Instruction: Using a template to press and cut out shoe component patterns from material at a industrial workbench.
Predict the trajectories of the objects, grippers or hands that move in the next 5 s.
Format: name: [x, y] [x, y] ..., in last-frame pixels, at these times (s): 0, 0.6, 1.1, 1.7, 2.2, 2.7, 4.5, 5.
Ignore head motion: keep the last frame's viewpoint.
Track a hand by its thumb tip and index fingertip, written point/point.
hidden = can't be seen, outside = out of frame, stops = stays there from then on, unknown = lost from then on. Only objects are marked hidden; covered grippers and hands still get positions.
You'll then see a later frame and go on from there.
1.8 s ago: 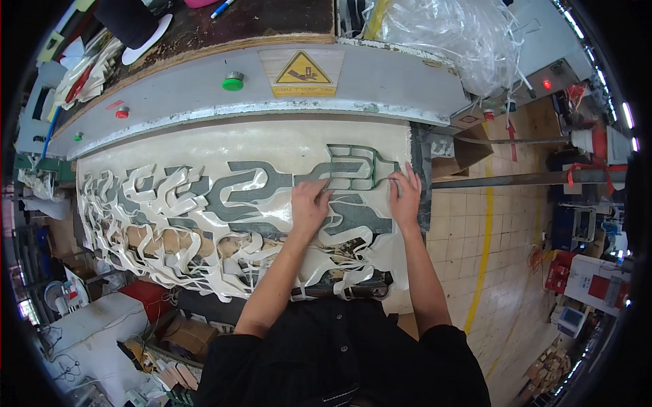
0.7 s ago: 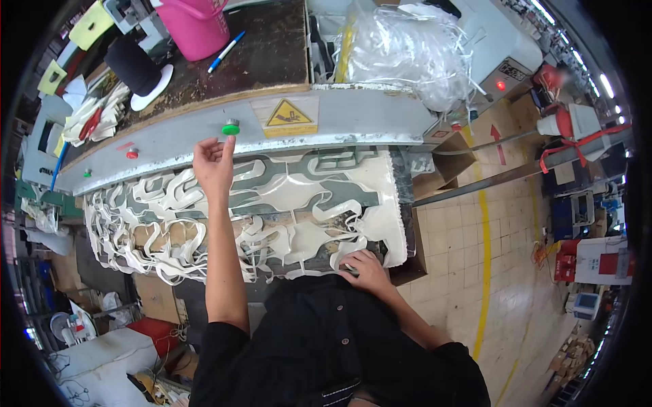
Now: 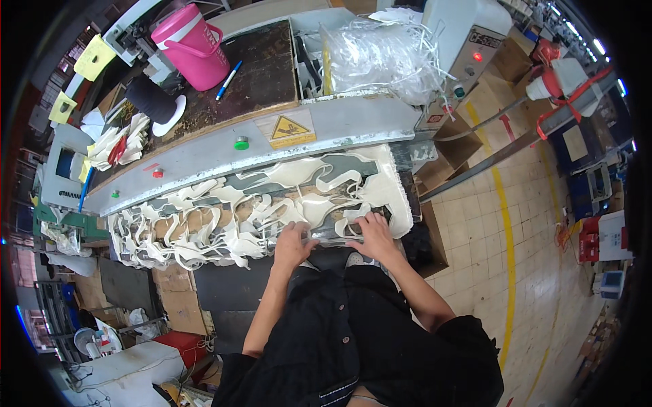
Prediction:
green metal cutting die: hidden hidden [348, 174] [353, 191] [354, 191] [350, 190] [346, 189] [344, 185]
hammer with blue handle and orange head: hidden hidden hidden hidden hidden hidden [200, 239] [302, 233]
cream material sheet with cutouts: [260, 206] [267, 209] [259, 230] stops
left hand: [318, 243]/[308, 230] [321, 245]/[308, 244] [374, 182]/[371, 165] [344, 212]/[348, 170] [342, 212]/[344, 175] [179, 152]/[166, 142] [204, 274]/[213, 285] [301, 261]/[307, 269]
right hand: [350, 240]/[358, 222] [360, 245]/[362, 232] [381, 189]/[382, 184] [371, 194]/[374, 176] [369, 200]/[366, 181] [349, 210]/[350, 205] [353, 208]/[356, 205] [342, 204]/[346, 204]

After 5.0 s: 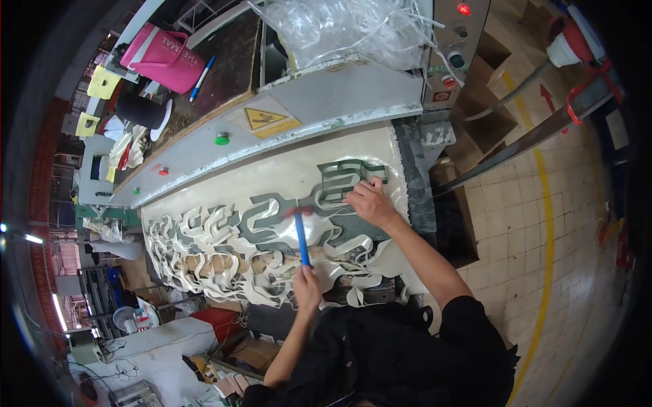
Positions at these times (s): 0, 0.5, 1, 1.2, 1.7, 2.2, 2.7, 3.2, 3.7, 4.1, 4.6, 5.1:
green metal cutting die: [347, 181] [353, 184] [353, 177] [351, 172] [352, 175] [343, 183] [348, 181] [352, 178] [351, 177] [354, 173] [332, 158] [344, 168]
hammer with blue handle and orange head: [302, 234] [216, 136] [211, 106] stops
left hand: [301, 264]/[309, 271] [217, 175]/[214, 177] [297, 190]/[291, 178] [335, 214]/[330, 204] [336, 203]/[328, 198] [327, 210]/[326, 209] [368, 196]/[360, 171] [365, 195]/[356, 170] [373, 187]/[365, 167] [368, 185]/[365, 172] [337, 160]/[332, 159] [349, 178]/[348, 172]
right hand: [348, 202]/[352, 202] [351, 208]/[355, 205] [351, 198]/[353, 193] [354, 190]/[357, 181] [351, 191]/[355, 183] [350, 203]/[350, 184] [380, 199]/[404, 175] [379, 181]/[380, 170] [376, 183]/[371, 175] [379, 180]/[373, 172] [383, 186]/[371, 171] [358, 183]/[364, 173]

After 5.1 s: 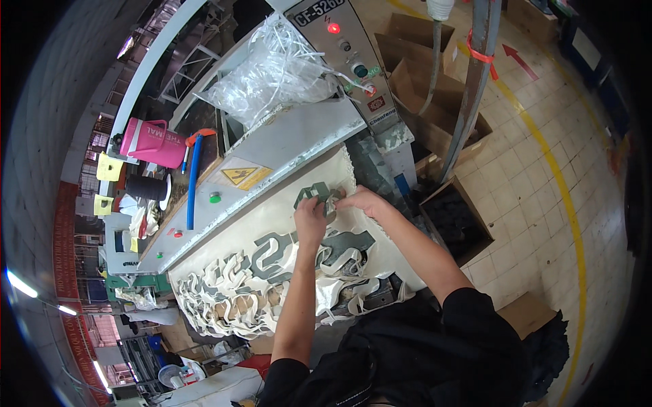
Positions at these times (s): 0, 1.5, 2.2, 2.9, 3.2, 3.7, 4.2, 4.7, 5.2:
green metal cutting die: [314, 196] [245, 248] [254, 306] [270, 296] [269, 298] [268, 300] stops
bunch of cream cut shoe pieces: hidden [261, 243] [283, 295] [396, 287] [385, 279] [383, 254] [319, 237] [264, 327] [268, 332]
cream forked cut piece: hidden [327, 209] [327, 209] [327, 209] [332, 202] [326, 221] [312, 295] [271, 306] hidden
left hand: [321, 203]/[318, 198] [243, 250]/[240, 246] [276, 310]/[274, 306] [297, 298]/[294, 298] [324, 225]/[323, 216] [312, 226]/[314, 222] [294, 307]/[295, 300] [252, 311]/[242, 307] [270, 334]/[268, 333]
right hand: [334, 205]/[340, 195] [290, 250]/[288, 242] [289, 289]/[291, 289] [406, 283]/[409, 274] [388, 275]/[388, 270] [388, 257]/[387, 250] [328, 238]/[318, 234] [281, 331]/[270, 333] [269, 332]/[255, 330]

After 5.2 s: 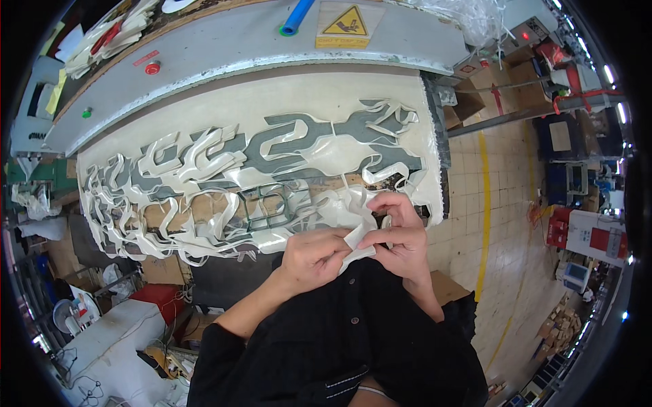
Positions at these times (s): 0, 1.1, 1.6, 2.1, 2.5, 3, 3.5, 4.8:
bunch of cream cut shoe pieces: [359, 242] [413, 251] [390, 233] [276, 269] [261, 236] [191, 268] [203, 272] [201, 256]
cream U-shaped cut piece: [211, 154] [211, 154] [211, 154] [211, 154] [150, 200] [183, 269] hidden hidden
left hand: [343, 247]/[347, 245] [403, 258]/[406, 243] [262, 192]/[254, 182] [198, 179]/[192, 168] [152, 215]/[154, 209] [194, 259]/[194, 255] [211, 233]/[205, 224] [172, 268]/[180, 265]
right hand: [364, 241]/[359, 237] [401, 261]/[388, 242] [376, 236]/[369, 217] [279, 254]/[281, 247] [267, 231]/[264, 210] [177, 263]/[171, 232] [209, 265]/[211, 236] [198, 254]/[205, 248]

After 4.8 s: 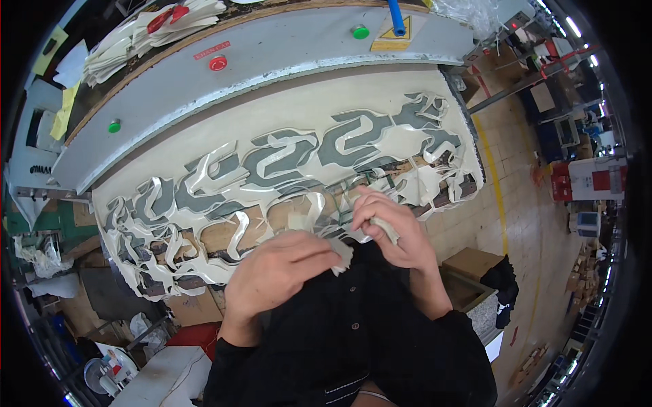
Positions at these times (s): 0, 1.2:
left hand: [313, 265]/[332, 254] [208, 182]/[195, 189]
right hand: [363, 231]/[360, 225] [347, 223]/[363, 216]

